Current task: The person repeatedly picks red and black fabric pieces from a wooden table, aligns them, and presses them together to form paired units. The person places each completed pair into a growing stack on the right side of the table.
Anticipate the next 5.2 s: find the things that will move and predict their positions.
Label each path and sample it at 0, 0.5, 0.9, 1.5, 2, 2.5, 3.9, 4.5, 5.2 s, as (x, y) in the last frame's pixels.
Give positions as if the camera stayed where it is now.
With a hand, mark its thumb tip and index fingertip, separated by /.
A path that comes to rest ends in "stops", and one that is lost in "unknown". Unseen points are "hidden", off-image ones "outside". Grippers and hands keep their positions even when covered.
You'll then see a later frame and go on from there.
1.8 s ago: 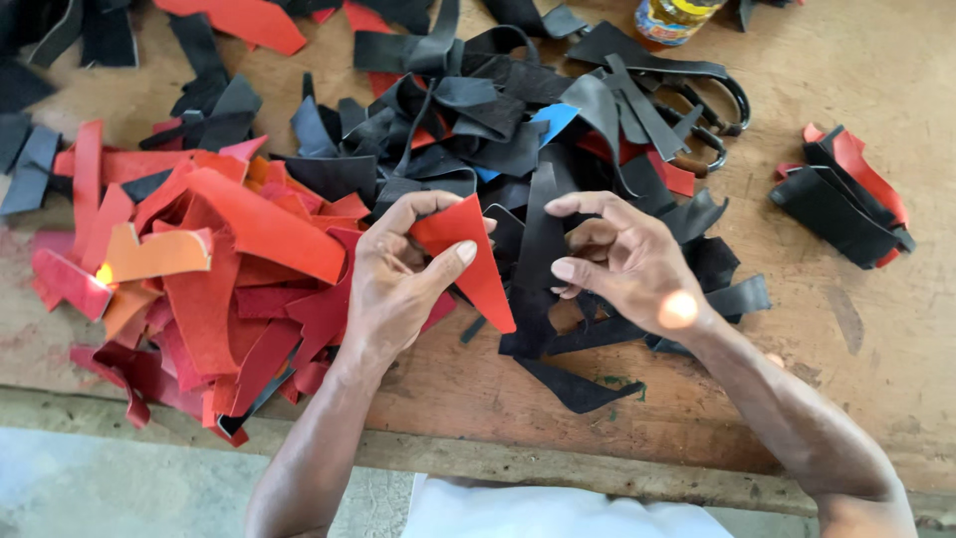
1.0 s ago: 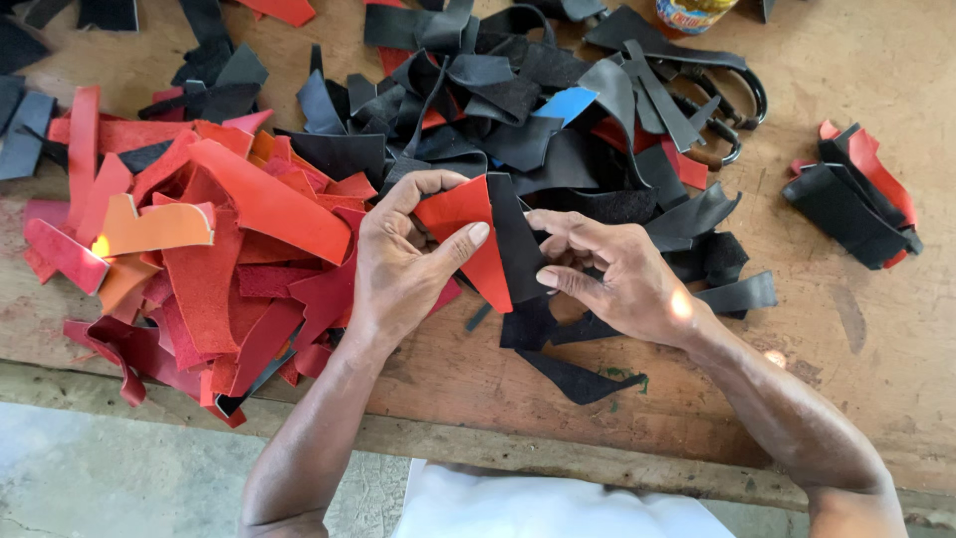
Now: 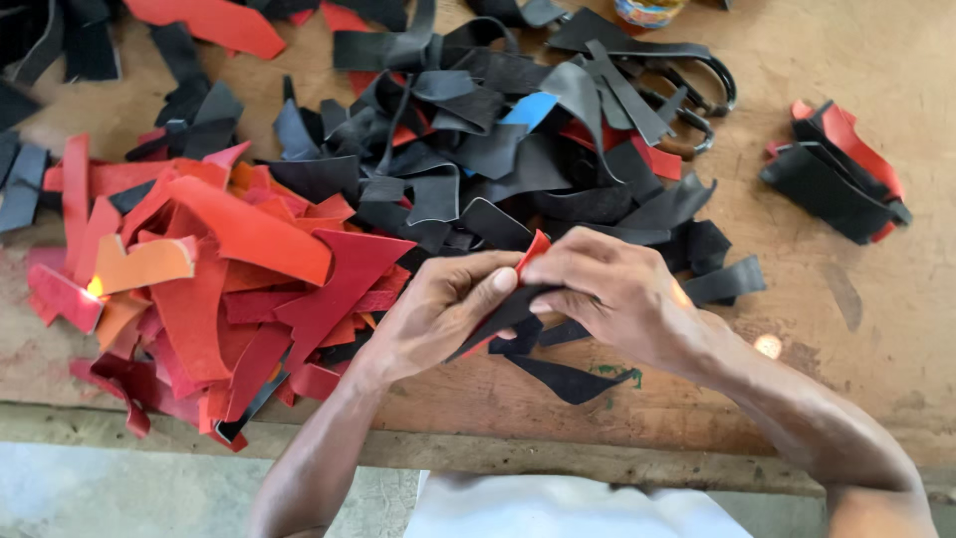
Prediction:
red triangular leather piece: (526, 262) (702, 224) (810, 201) (827, 212) stops
black tapered leather piece: (500, 314) (681, 253) (794, 216) stops
crimson tapered leather strip: (414, 318) (414, 318) (414, 318) (414, 318) (414, 318) (401, 324) (525, 277) (473, 220) (471, 225)
long curved black leather strip: hidden (602, 248) (602, 248) (602, 248) (602, 248) (602, 248) (602, 248) (602, 248) (598, 177)
left hand: (512, 281)/(533, 260) (566, 343)/(571, 274) (553, 292)/(562, 261) (573, 387)/(589, 357) (360, 247)/(354, 225) (334, 189)/(372, 184) (519, 268)/(530, 240) (454, 199)/(452, 167) (452, 206)/(451, 175)
right hand: (540, 304)/(524, 277) (628, 330)/(609, 310) (822, 224)/(843, 204) (740, 266)/(763, 226) (515, 328)/(480, 306) (474, 310)/(464, 297) (656, 309)/(637, 290) (686, 271)/(662, 232) (628, 206)/(628, 188)

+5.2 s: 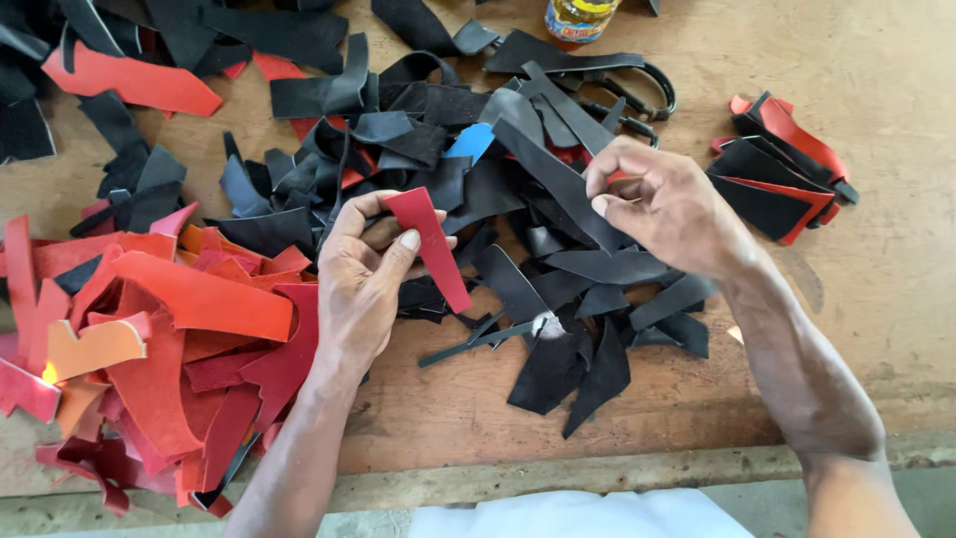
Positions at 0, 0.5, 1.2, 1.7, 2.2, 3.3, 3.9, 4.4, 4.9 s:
crimson tapered leather strip: (433, 250) (435, 253) (363, 253) (410, 259) (428, 259) (440, 264) (396, 234) (433, 225) (434, 235)
long curved black leather strip: (560, 182) (521, 212) (625, 122) (631, 115) stops
black rectangular leather piece: (511, 284) (511, 284) (511, 284) (511, 284) (511, 228) (517, 244) (534, 172) (505, 197) (510, 189)
left hand: (414, 231)/(409, 199) (416, 235)/(414, 202) (355, 212)/(343, 187) (407, 227)/(398, 201) (412, 235)/(410, 203) (431, 245)/(434, 217) (395, 251)/(360, 229) (425, 250)/(401, 208) (424, 253)/(406, 210)
right hand: (593, 209)/(590, 191) (544, 266)/(518, 204) (630, 184)/(628, 138) (567, 255)/(582, 248) (521, 215)/(542, 222) (519, 236)/(511, 198) (552, 204)/(557, 177) (516, 238)/(503, 207) (523, 229)/(515, 196)

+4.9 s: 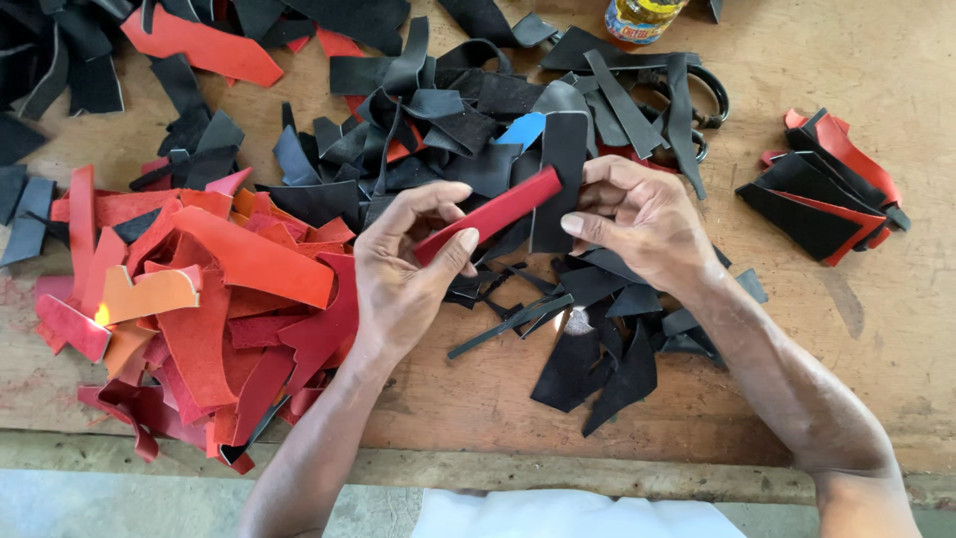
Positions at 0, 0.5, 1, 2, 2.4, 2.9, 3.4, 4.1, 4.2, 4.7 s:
crimson tapered leather strip: (490, 215) (485, 264) (477, 263) (523, 307) (524, 303) (518, 304) (519, 303) (496, 263) (493, 259) (488, 252)
black rectangular leather piece: (559, 182) (527, 236) (511, 246) (571, 304) (577, 299) (567, 300) (568, 296) (548, 303) stops
dark gray leather strip: (739, 291) (739, 291) (739, 291) (739, 291) (739, 291) (761, 303) (618, 473) (575, 231) (565, 225) (571, 181)
pointed black leather scrap: (627, 381) (627, 381) (627, 381) (627, 381) (637, 359) (659, 330) stops
narrow black leather strip: hidden hidden hidden hidden (665, 458) (674, 454) (658, 477) (631, 341) stops
left hand: (474, 234)/(461, 191) (479, 239)/(479, 212) (481, 233)/(478, 228) (545, 285)/(543, 274) (543, 279)/(540, 269) (540, 281)/(536, 268) (540, 281)/(537, 268) (489, 233)/(499, 216) (483, 231)/(491, 207) (483, 228)/(491, 207)
right hand: (569, 222)/(564, 189) (548, 266)/(533, 233) (527, 303)/(515, 263) (724, 363)/(708, 338) (644, 369)/(633, 331) (764, 322)/(775, 306) (656, 478)/(642, 457) (619, 257)/(599, 247) (606, 263)/(587, 249) (599, 232)/(597, 208)

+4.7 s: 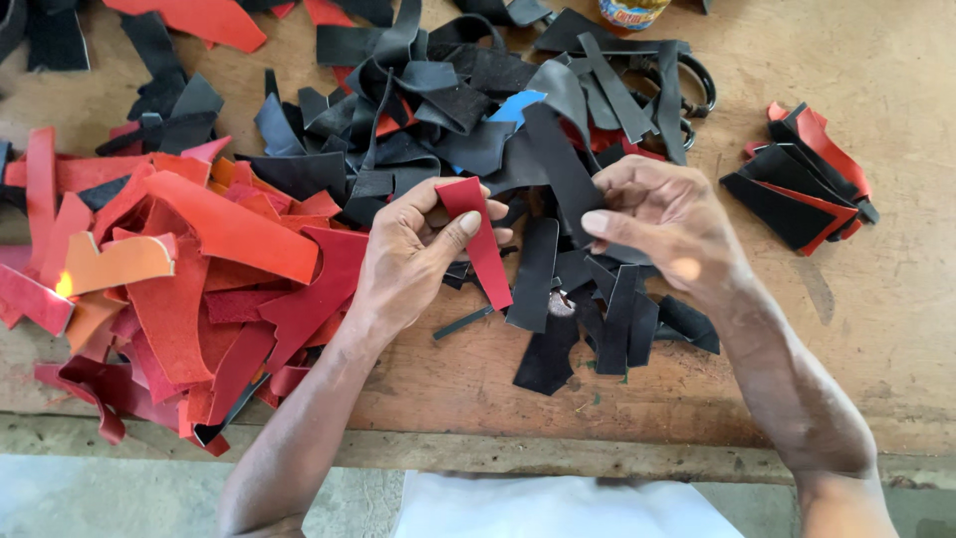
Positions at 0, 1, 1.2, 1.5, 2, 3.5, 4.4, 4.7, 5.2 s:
crimson tapered leather strip: (480, 242) (469, 241) (475, 232) (531, 273) (548, 310) (827, 242) stops
dark gray leather strip: (565, 172) (497, 224) (541, 176) (516, 315) (543, 320) (781, 224) stops
red notched leather piece: hidden hidden hidden hidden hidden (602, 145) (620, 131) (614, 122) (632, 101)
left hand: (476, 217)/(484, 196) (478, 220)/(468, 186) (474, 220)/(477, 195) (546, 281)/(558, 257) (562, 328)/(593, 248) (502, 236)/(496, 214) (505, 229)/(502, 205) (502, 226)/(497, 202) (384, 207)/(382, 165)
right hand: (591, 224)/(590, 200) (509, 275)/(504, 246) (552, 221)/(544, 200) (551, 301)/(535, 264) (600, 316)/(589, 298) (613, 178)/(654, 139) (614, 166)/(631, 126) (613, 149)/(632, 124) (673, 128)/(675, 101)

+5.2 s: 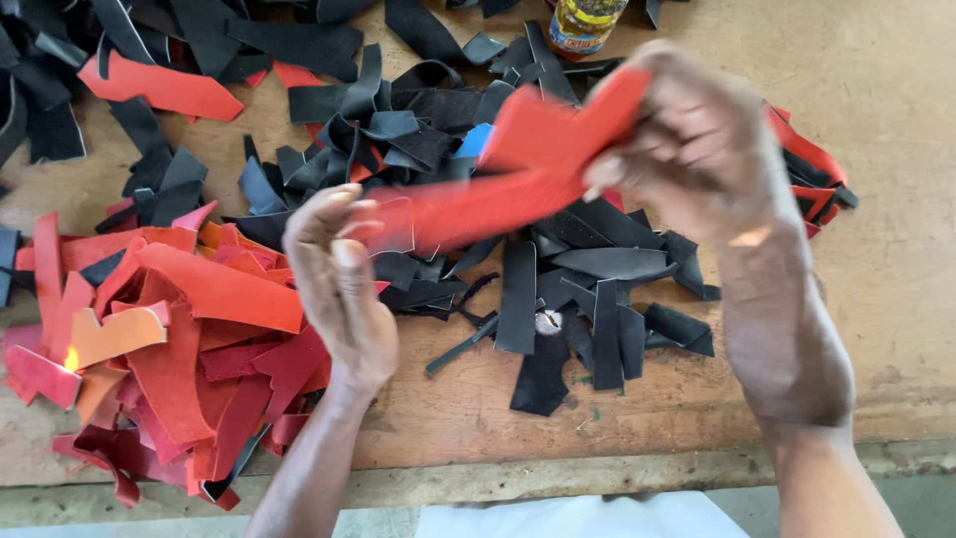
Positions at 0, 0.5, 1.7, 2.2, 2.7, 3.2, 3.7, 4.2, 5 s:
long curved black leather strip: (639, 111) (639, 111) (639, 111) (714, 111) (589, 157) (477, 236) (498, 255) (440, 249) (459, 251)
red notched leather piece: (560, 131) (462, 244) (551, 309) (492, 251) (465, 252) (449, 260) (455, 274) (425, 280) (442, 289)
narrow orange-red leather strip: (463, 209) (435, 358) stops
left hand: (342, 251)/(342, 211) (337, 212)/(345, 209) (518, 324)/(506, 319) (478, 282)/(477, 249) (455, 263)/(466, 239) (456, 266)/(458, 234) (467, 273)/(468, 247) (447, 254)/(446, 232) (444, 246)/(454, 233)
right hand: (597, 153)/(597, 128) (537, 168)/(512, 144) (634, 299)/(626, 268) (699, 129)/(703, 118) (603, 221)/(600, 196) (522, 263)/(518, 244) (504, 233)/(509, 181) (466, 265)/(458, 250) (472, 306)/(466, 270)

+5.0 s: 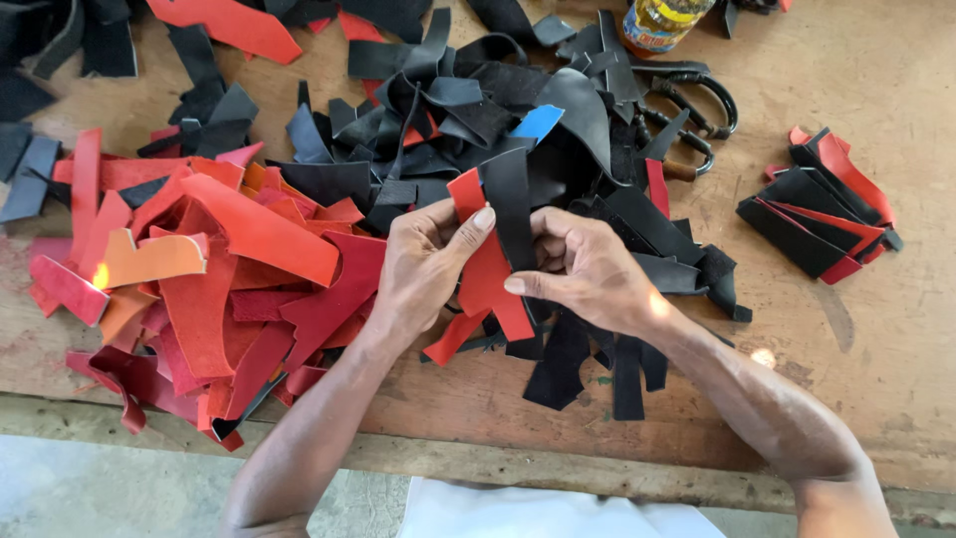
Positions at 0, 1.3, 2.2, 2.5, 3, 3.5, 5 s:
long curved black leather strip: (514, 224) (835, 248) (818, 215) (811, 230) (874, 233) stops
red notched leather piece: (487, 262) (777, 225) (782, 214) (803, 214) (840, 216) stops
narrow orange-red leather strip: (454, 336) (454, 336) (483, 318) (478, 331) (486, 275) (486, 252) (510, 254)
wide black leather strip: (651, 224) (651, 224) (651, 224) (651, 224) (651, 224) (651, 224) (708, 190)
left hand: (492, 219)/(502, 208) (545, 286)/(535, 254) (519, 279)/(523, 255) (517, 286)/(514, 273) (494, 234)/(489, 200) (501, 243)/(486, 221) (532, 293)/(540, 227)
right hand: (511, 285)/(509, 247) (828, 261)/(836, 259) (805, 254)/(827, 242) (808, 262)/(838, 248) (655, 295)/(657, 279) (681, 245)/(680, 223) (716, 191)/(722, 174)

